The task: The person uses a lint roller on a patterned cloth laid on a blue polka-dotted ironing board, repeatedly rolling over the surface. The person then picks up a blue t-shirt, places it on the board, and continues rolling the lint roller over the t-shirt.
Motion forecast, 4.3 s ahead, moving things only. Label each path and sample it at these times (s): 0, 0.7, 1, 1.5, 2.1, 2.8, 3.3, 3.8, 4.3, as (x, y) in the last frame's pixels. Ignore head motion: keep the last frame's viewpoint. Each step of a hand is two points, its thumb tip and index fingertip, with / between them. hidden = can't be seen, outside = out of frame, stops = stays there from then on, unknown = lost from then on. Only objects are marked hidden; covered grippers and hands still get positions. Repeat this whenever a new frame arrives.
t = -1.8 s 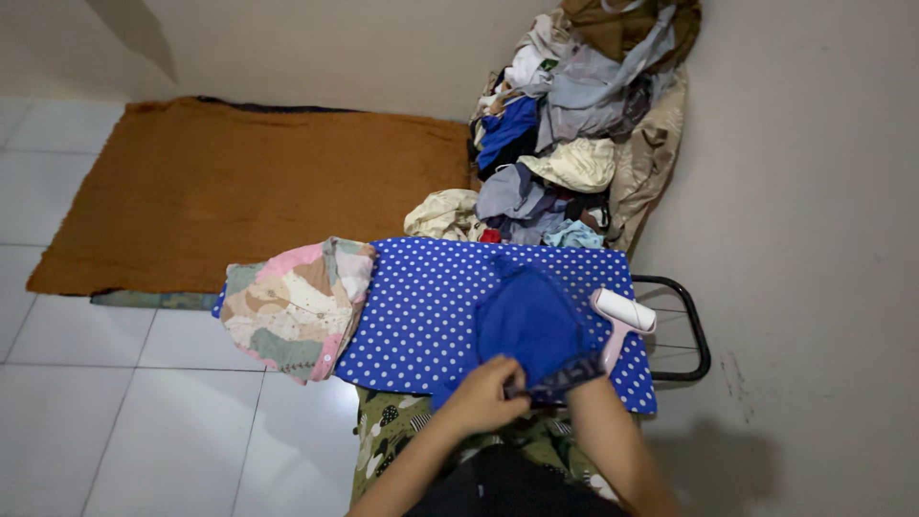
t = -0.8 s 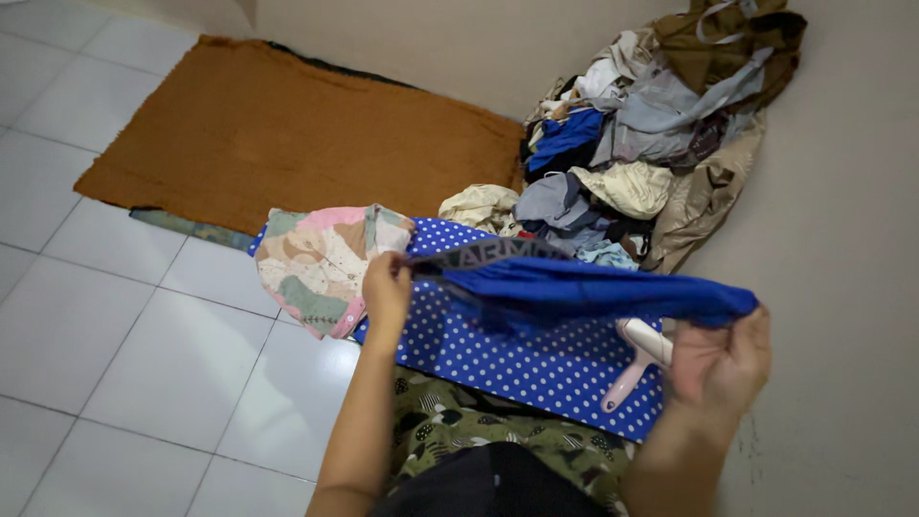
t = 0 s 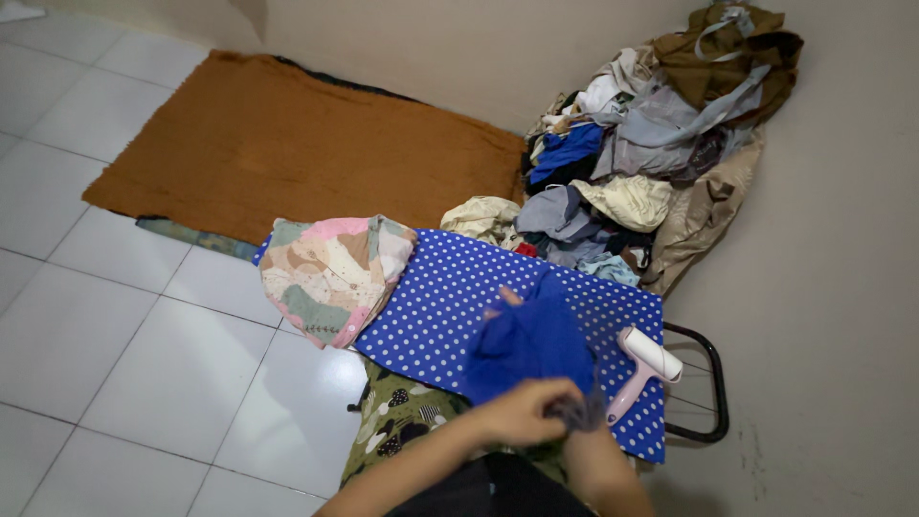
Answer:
blue boxer briefs with gray waistband: (531, 352) (522, 289) (506, 304) (545, 330) (577, 253) (523, 302) (519, 314) (539, 279) (513, 325)
left hand: (567, 414)/(579, 401) (449, 280)/(458, 275) (545, 338)/(544, 317) (482, 315)/(476, 318) (512, 297)/(515, 271) (455, 334)/(447, 313) (454, 314)/(442, 307) (456, 249)/(461, 244) (434, 371)/(432, 363)
right hand: (532, 311)/(500, 314) (642, 315)/(657, 306) (557, 330)/(577, 314) (660, 324)/(673, 309) (691, 319)/(690, 289) (561, 380)/(570, 355) (545, 389)/(555, 372) (648, 300)/(632, 282) (606, 412)/(618, 390)

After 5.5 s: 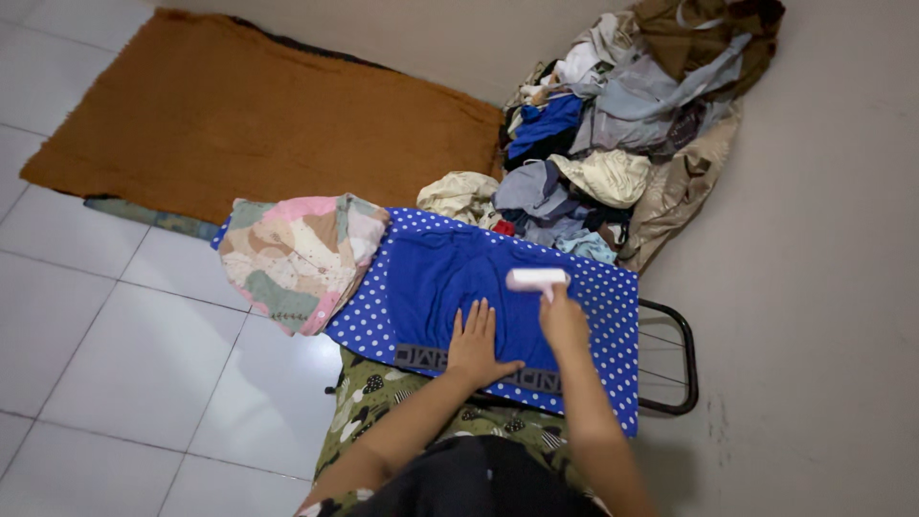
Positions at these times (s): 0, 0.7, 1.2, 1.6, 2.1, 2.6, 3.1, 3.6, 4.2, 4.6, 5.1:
blue boxer briefs with gray waistband: (477, 306) (486, 311) (484, 317) (482, 308) (532, 225) (499, 306) (491, 313) (473, 315) (477, 313) (468, 314) (479, 318)
pink-handled lint roller: (540, 286) (549, 340) (627, 312) (586, 330) (724, 215) (634, 338) (452, 321) (462, 241) (362, 279) (369, 255) (335, 321)
left hand: (521, 367)/(488, 306) (522, 369)/(487, 305) (500, 367)/(486, 319) (408, 347)/(407, 327) (442, 230)/(444, 206) (463, 362)/(458, 346) (470, 363)/(441, 286) (415, 312)/(396, 285) (387, 305)/(375, 282) stops
right hand: (545, 297)/(557, 286) (559, 369)/(571, 353) (600, 364)/(599, 347) (551, 387)/(557, 374) (653, 262)/(655, 246) (627, 375)/(635, 352) (505, 340)/(510, 322) (517, 263)/(526, 250) (433, 293)/(438, 276) (456, 266)/(458, 252) (447, 337)/(445, 316)

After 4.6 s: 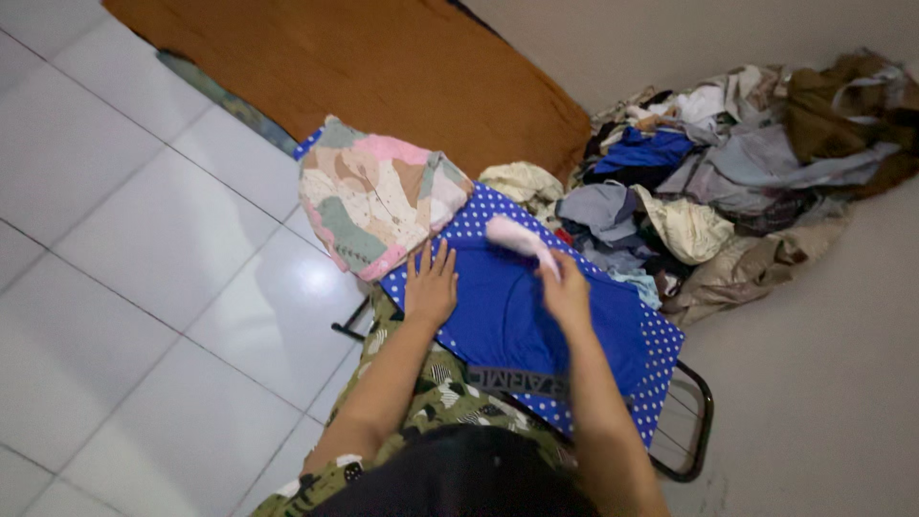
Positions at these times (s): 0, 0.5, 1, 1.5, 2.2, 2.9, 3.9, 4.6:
blue boxer briefs with gray waistband: (534, 316) (544, 323) (535, 315) (555, 316) (552, 314) (556, 318) (548, 306) (692, 301)
pink-handled lint roller: (523, 241) (498, 304) (551, 245) (640, 409) (629, 318) (655, 343) (743, 371) (752, 356)
left hand: (456, 275)/(451, 249) (453, 278)/(449, 251) (449, 281)/(450, 253) (506, 296)/(505, 266) (562, 366)/(578, 345) (578, 393)/(585, 347) (598, 385)/(622, 367) (722, 297)/(717, 287)
right hand: (543, 266)/(548, 252) (516, 334)/(521, 312) (575, 277)/(578, 265) (667, 439)/(671, 414) (643, 337)/(651, 323) (667, 374)/(680, 359) (698, 380)/(730, 387) (630, 365)/(683, 352)

